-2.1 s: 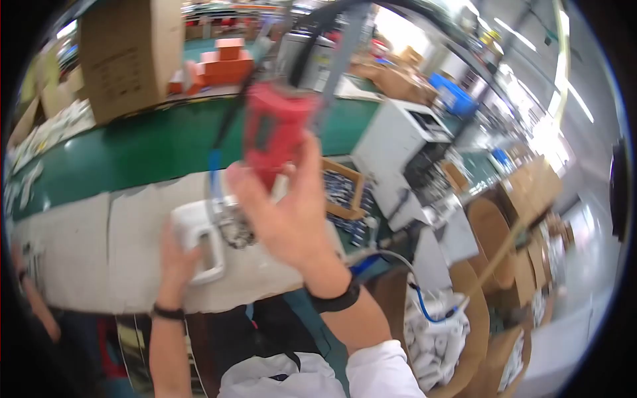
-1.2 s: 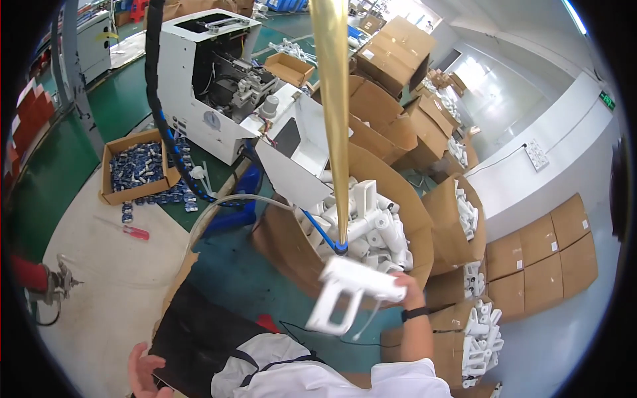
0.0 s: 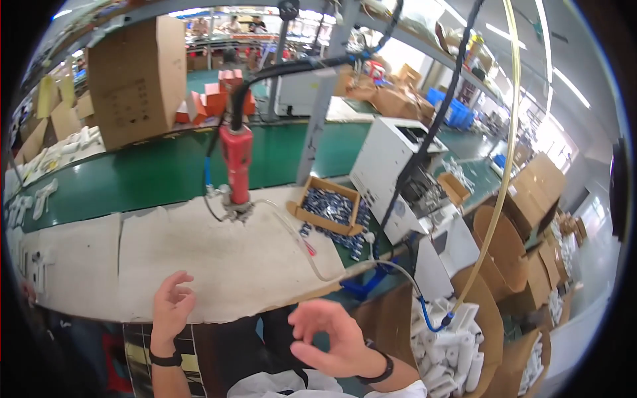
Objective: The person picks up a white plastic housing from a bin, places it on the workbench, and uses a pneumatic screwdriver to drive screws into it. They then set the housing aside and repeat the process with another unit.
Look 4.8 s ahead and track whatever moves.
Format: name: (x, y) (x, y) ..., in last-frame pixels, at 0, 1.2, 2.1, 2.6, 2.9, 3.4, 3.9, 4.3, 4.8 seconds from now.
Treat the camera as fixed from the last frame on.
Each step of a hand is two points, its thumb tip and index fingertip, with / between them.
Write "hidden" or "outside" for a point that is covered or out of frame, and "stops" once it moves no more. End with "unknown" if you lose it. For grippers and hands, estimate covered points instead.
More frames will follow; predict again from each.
red pneumatic screwdriver: (237, 161) (262, 173) (245, 181) (246, 181) (248, 181) (247, 181) (242, 181) stops
left hand: (193, 298)/(185, 273) (233, 238)/(225, 224) (243, 246)/(243, 230) (241, 248)/(245, 230) (240, 248)/(246, 230) (245, 249)/(246, 231) (242, 253)/(245, 238) stops
right hand: (296, 343)/(301, 307) (249, 187)/(276, 166) (238, 218)/(254, 186) (238, 219)/(253, 188) (239, 219)/(255, 188) (238, 221)/(256, 188) (233, 220)/(250, 188) stops

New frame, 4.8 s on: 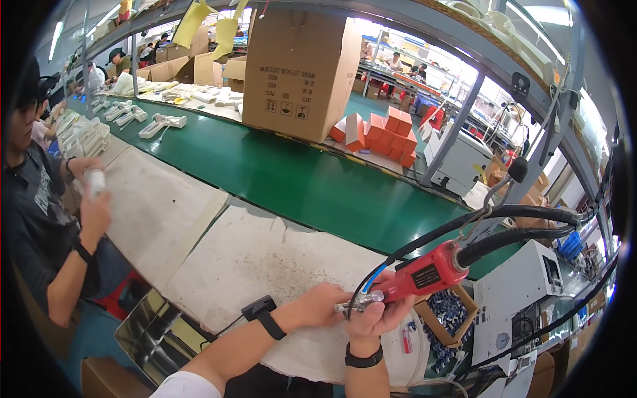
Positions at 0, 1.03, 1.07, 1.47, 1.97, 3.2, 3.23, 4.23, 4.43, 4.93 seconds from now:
right hand: (376, 306)/(408, 276) (381, 308)/(417, 281) (380, 308)/(416, 280) (378, 309)/(413, 279) (373, 309)/(413, 277) (386, 306)/(420, 281) stops

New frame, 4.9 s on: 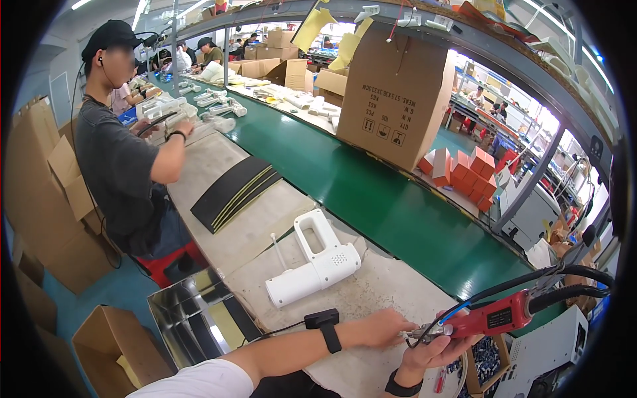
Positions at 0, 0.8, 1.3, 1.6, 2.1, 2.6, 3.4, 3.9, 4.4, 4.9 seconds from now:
left hand: (399, 341)/(415, 328) (386, 338)/(414, 328) (393, 338)/(413, 329) (394, 340)/(408, 329) (397, 340)/(402, 332) (397, 341)/(406, 332) (385, 342)/(403, 332) (384, 342)/(402, 332) (388, 342)/(405, 332) (393, 342)/(409, 331)

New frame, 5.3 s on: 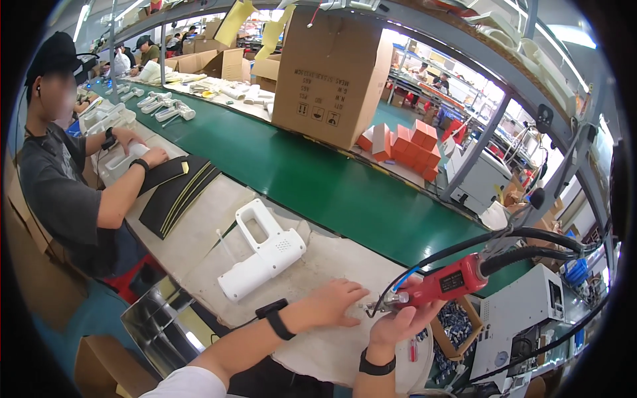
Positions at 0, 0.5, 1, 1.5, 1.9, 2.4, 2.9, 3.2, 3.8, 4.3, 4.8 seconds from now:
red pneumatic screwdriver: (443, 284) (463, 294) (492, 330) (459, 287) (430, 276) (468, 322) (439, 309) (484, 314) (431, 274) (466, 315) (479, 320)
white plastic housing with handle: (264, 258) (278, 262) (312, 295) (313, 308) (314, 310) (312, 309) (312, 314) (341, 324) (346, 329) (358, 321) (355, 320)
left hand: (357, 319)/(367, 295) (270, 322)/(263, 281) (339, 332)/(345, 311) (353, 336)/(349, 313) (356, 338)/(350, 313) (349, 330)/(348, 312) (312, 326)/(321, 285) (334, 343)/(329, 308) (347, 346)/(339, 311) (351, 333)/(344, 299) (334, 332)/(332, 297)
right hand: (410, 307)/(443, 285) (438, 290)/(467, 270) (475, 311)/(475, 311) (440, 270)/(437, 272) (413, 263)/(412, 267) (440, 299)/(444, 301) (419, 295)/(422, 295) (455, 289)/(459, 287) (411, 263)/(408, 263) (437, 292)/(441, 293) (443, 294)/(450, 293)

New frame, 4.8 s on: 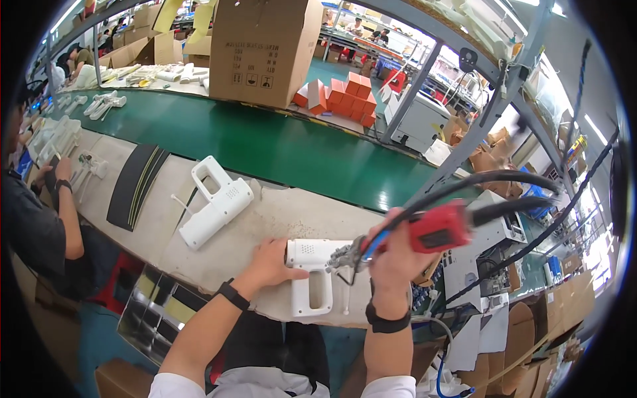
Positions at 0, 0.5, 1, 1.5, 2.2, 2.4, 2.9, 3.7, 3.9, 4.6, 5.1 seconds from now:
red pneumatic screwdriver: (424, 232) (377, 197) (422, 209) (398, 219) (409, 225) (377, 221) (438, 238) (427, 242) (387, 234) (417, 217) (361, 175)
white plastic housing with handle: (320, 262) (324, 267) (330, 264) (330, 263) (330, 264) (331, 263) (328, 235) (327, 233) (326, 232) (298, 254) (290, 321)
left hand: (304, 276)/(294, 244) (313, 280)/(293, 245) (322, 273)/(304, 240) (319, 287)/(301, 241) (314, 287)/(300, 240) (316, 287)/(299, 239) (313, 261)/(295, 223) (312, 258)/(293, 223) (312, 259)/(294, 224) (276, 269)/(262, 229) (229, 317)/(227, 269)
right hand: (384, 212)/(390, 211) (340, 179)/(339, 182) (382, 195)/(379, 190) (350, 201)/(354, 203) (370, 210)/(372, 208) (343, 211)/(349, 215) (411, 224)/(409, 220) (386, 228)/(386, 228) (352, 225)/(358, 228) (403, 238)/(418, 223) (345, 354)/(346, 331)

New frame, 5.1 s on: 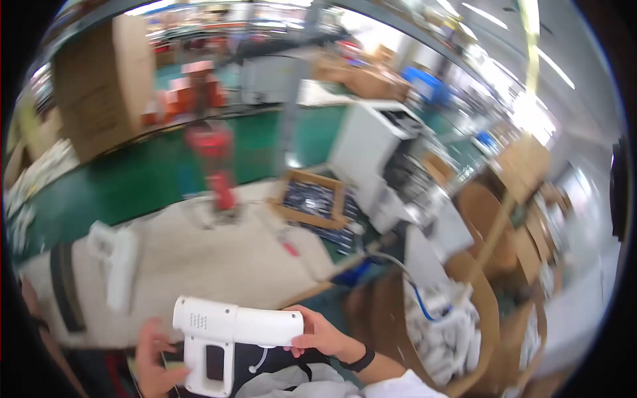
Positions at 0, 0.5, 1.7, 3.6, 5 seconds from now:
red pneumatic screwdriver: (214, 164) (214, 164) (254, 166) (261, 201) (279, 177)
white plastic housing with handle: (231, 332) (444, 356) hidden hidden hidden
white plastic housing with handle: (117, 263) (150, 273) (198, 282) (197, 282) (226, 267)
left hand: (184, 356)/(155, 315) (174, 304)/(150, 286) (238, 281)/(222, 265) (237, 282)/(217, 262) (237, 282)/(211, 258)
right hand: (299, 339)/(290, 315) (475, 356)/(467, 352) (220, 180)/(233, 156) (208, 211)/(216, 209) (203, 185)/(214, 191)

